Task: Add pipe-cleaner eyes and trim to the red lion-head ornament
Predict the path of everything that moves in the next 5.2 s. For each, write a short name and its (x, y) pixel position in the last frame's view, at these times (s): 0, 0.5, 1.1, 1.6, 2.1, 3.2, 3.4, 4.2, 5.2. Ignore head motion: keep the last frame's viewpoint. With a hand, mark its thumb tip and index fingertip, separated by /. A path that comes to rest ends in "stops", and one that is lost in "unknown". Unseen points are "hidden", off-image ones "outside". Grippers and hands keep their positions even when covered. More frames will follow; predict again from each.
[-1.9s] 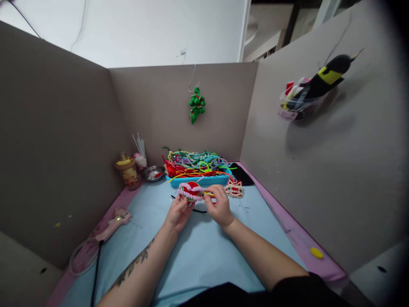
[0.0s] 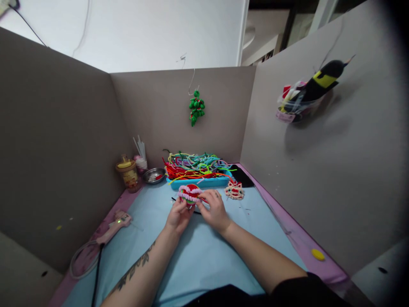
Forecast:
red and pink lion-head ornament: (190, 194) (190, 195) (191, 195) (186, 192) (187, 193) (160, 204) stops
black pipe cleaner: (197, 213) (197, 213) (197, 213) (197, 213) (197, 213) (197, 213) (197, 213) (185, 208) (193, 208)
left hand: (187, 199)/(186, 192) (189, 200)/(188, 192) (192, 202)/(191, 191) (186, 199)/(184, 193) (186, 199)/(183, 193) (144, 196)/(138, 183) (164, 209)/(158, 189) (166, 200)/(163, 188) (190, 210)/(192, 210)
right hand: (199, 202)/(198, 198) (200, 202)/(197, 200) (202, 197)/(201, 198) (208, 196)/(207, 191) (201, 195)/(200, 197) (205, 194)/(205, 198) (201, 200)/(200, 203) (200, 215)/(199, 215) (198, 208)/(194, 197)

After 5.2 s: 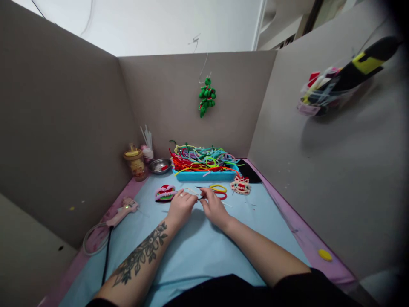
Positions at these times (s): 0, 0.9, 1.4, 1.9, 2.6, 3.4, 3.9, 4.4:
black pipe cleaner: (199, 200) (195, 200) (196, 199) (170, 217) (167, 214) (166, 207) (165, 214) (196, 198)
right hand: (203, 200)/(200, 189) (200, 200)/(199, 201) (202, 199)/(202, 202) (200, 197)/(203, 199) (202, 200)/(199, 200) (201, 200)/(199, 204) (198, 200)/(197, 203) (200, 196)/(199, 200)

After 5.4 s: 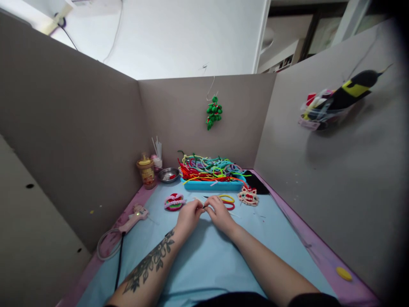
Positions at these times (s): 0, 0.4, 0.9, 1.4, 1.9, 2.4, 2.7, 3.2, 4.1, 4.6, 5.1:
black pipe cleaner: (203, 207) (174, 225) (174, 226) (207, 205) (174, 226) (174, 222) (174, 221) (177, 223) (175, 219) (176, 216) (176, 216)

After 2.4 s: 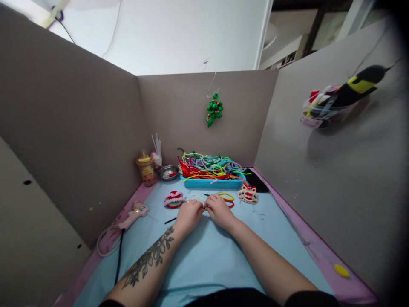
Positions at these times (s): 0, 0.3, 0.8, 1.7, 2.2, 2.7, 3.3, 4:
right hand: (207, 207)/(205, 209) (209, 206)/(207, 208) (208, 200)/(209, 203) (207, 203)/(206, 204) (206, 207)/(204, 208) (209, 203)/(208, 206) (207, 199)/(208, 201) (209, 199)/(207, 197)

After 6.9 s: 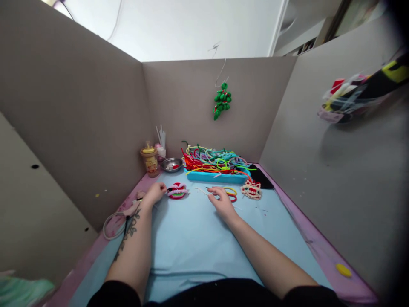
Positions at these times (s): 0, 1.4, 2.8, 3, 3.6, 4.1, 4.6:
black pipe cleaner: (164, 189) (197, 193) (195, 200) (197, 203) (209, 199) (191, 172) (203, 175)
red and yellow scissors: (228, 194) (228, 194) (228, 194) (223, 191) (224, 187) (228, 190) (207, 207)
left hand: (166, 191)/(166, 192) (194, 194)/(192, 197) (198, 186)/(195, 189) (195, 185)/(192, 179) (197, 187)/(197, 187) (181, 179)/(179, 180) (190, 182)/(187, 183)
right hand: (210, 195)/(208, 191) (209, 196)/(206, 191) (224, 188)/(221, 187) (228, 193)/(225, 191) (225, 190)/(225, 187) (218, 187)/(220, 189) (197, 204)/(200, 210)

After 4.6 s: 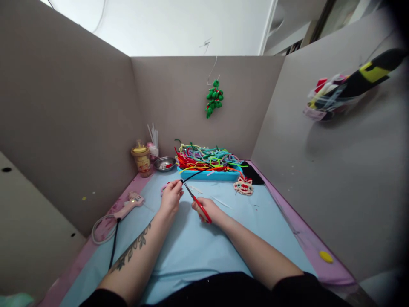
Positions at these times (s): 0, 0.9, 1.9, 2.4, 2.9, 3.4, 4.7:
black pipe cleaner: (195, 174) (198, 178) (196, 185) stops
small black pipe-cleaner coil: hidden hidden hidden (183, 184) (197, 196) (199, 199) (198, 194)
left hand: (183, 181)/(180, 182) (187, 184)/(184, 185) (190, 187)/(188, 191) (186, 184)/(184, 188) (200, 196)/(196, 200) (202, 204)/(197, 207) (199, 193)/(196, 197)
right hand: (190, 203)/(194, 209) (193, 202)/(198, 209) (195, 204)/(202, 211) (204, 202)/(206, 200) (199, 197)/(196, 194) (199, 203)/(201, 201) (200, 195)/(199, 194)

